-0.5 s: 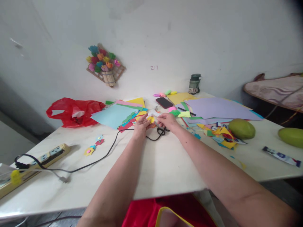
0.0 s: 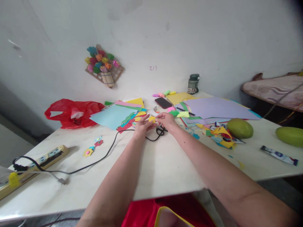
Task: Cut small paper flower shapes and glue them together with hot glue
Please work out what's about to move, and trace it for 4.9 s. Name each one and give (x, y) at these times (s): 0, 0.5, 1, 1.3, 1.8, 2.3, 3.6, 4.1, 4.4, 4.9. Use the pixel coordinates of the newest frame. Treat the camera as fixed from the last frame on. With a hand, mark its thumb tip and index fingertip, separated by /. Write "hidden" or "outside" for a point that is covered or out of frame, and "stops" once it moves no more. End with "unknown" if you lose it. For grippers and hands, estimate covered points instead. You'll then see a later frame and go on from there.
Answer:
left hand: (154, 121)/(150, 116) (155, 123)/(150, 120) (152, 123)/(154, 123) (153, 123)/(154, 123) (152, 122)/(152, 122) stops
right hand: (154, 119)/(156, 118) (154, 119)/(155, 118) (154, 119)/(155, 119) (154, 120)/(155, 119) (154, 120)/(155, 119) (163, 109)/(164, 114) (170, 112)/(172, 118) (170, 114)/(172, 120) (171, 118)/(171, 120) (170, 118)/(170, 118)

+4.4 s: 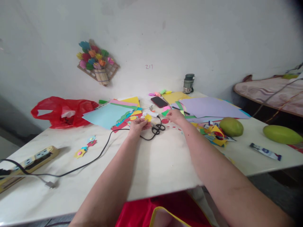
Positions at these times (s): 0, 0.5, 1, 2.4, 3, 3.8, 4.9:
yellow paper flower: (148, 118) (148, 117) (146, 117) (146, 116) (141, 115) (138, 114) (136, 115)
white hot glue gun: (151, 113) (151, 113) (151, 113) (151, 113) (151, 113) (151, 113) (144, 114)
black-handled scissors: (156, 128) (156, 128) (156, 128) (156, 128) (155, 128) (147, 128) (148, 128)
left hand: (149, 120)/(146, 121) (149, 120)/(146, 121) (148, 119)/(145, 120) (148, 119)/(144, 120) (142, 116)/(141, 118) (139, 115)/(137, 117) (137, 116)/(135, 118)
right hand: (166, 117)/(167, 119) (165, 117)/(166, 117) (166, 117)/(166, 118) (166, 118)/(166, 119) (159, 132)/(163, 130) (147, 128)/(151, 126) (153, 112)/(152, 107)

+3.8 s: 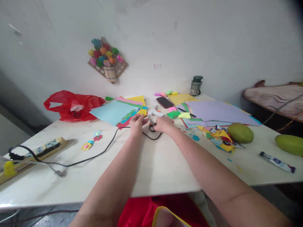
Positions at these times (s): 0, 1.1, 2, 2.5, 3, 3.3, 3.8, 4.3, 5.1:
yellow paper flower: (144, 112) (142, 113) (146, 115) (148, 116) stops
white hot glue gun: (155, 112) (154, 113) (163, 111) (167, 110) (166, 112) stops
left hand: (145, 114)/(142, 116) (143, 115)/(141, 116) (147, 118)/(146, 119) (149, 119)/(146, 119) stops
right hand: (152, 127)/(156, 125) (158, 112)/(158, 107) (158, 117)/(161, 120) (160, 118)/(166, 121) stops

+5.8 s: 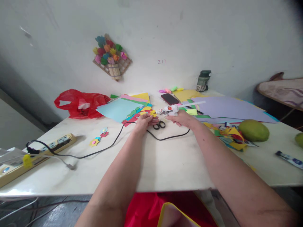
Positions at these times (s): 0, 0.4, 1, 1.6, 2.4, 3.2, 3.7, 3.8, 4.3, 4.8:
yellow paper flower: (153, 113) (153, 113) (152, 112) (142, 109) (152, 110) (157, 113) (158, 114) (158, 114) (160, 116) (160, 116)
left hand: (154, 116)/(153, 117) (154, 116)/(154, 117) (153, 115)/(152, 116) (144, 109)/(141, 112) (154, 112)/(150, 113) (157, 116)/(155, 117) (157, 116)/(156, 117) (158, 117)/(158, 118) (160, 118)/(159, 119) (161, 118)/(160, 119)

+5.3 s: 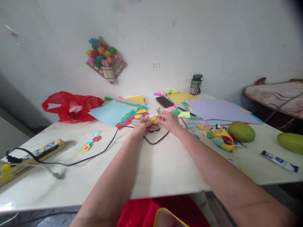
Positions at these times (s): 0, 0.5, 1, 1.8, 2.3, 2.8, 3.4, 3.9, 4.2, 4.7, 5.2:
right hand: (157, 119)/(155, 117) (157, 118)/(156, 116) (157, 118)/(159, 121) (155, 120)/(162, 122) stops

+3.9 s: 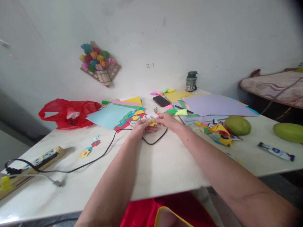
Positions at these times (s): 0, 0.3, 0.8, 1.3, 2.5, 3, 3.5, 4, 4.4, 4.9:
yellow paper flower: (153, 123) (153, 121) (152, 121) (153, 120) (152, 121) (152, 123) (153, 122) (151, 120) (148, 118) (151, 118)
left hand: (153, 120)/(154, 123) (151, 120)/(152, 123) (152, 122)/(150, 124) (153, 123)/(151, 125) (150, 119)/(151, 122) (148, 118)/(145, 121) (151, 117)/(150, 123) (150, 117)/(148, 121) (146, 115)/(145, 120) (148, 116)/(148, 121)
right hand: (154, 120)/(158, 123) (155, 119)/(159, 122) (154, 118)/(156, 121) (151, 121)/(157, 123) (153, 119)/(156, 121) (152, 120)/(157, 122) (152, 119)/(157, 122) (157, 113)/(160, 118) (154, 115)/(158, 117) (153, 118)/(153, 119)

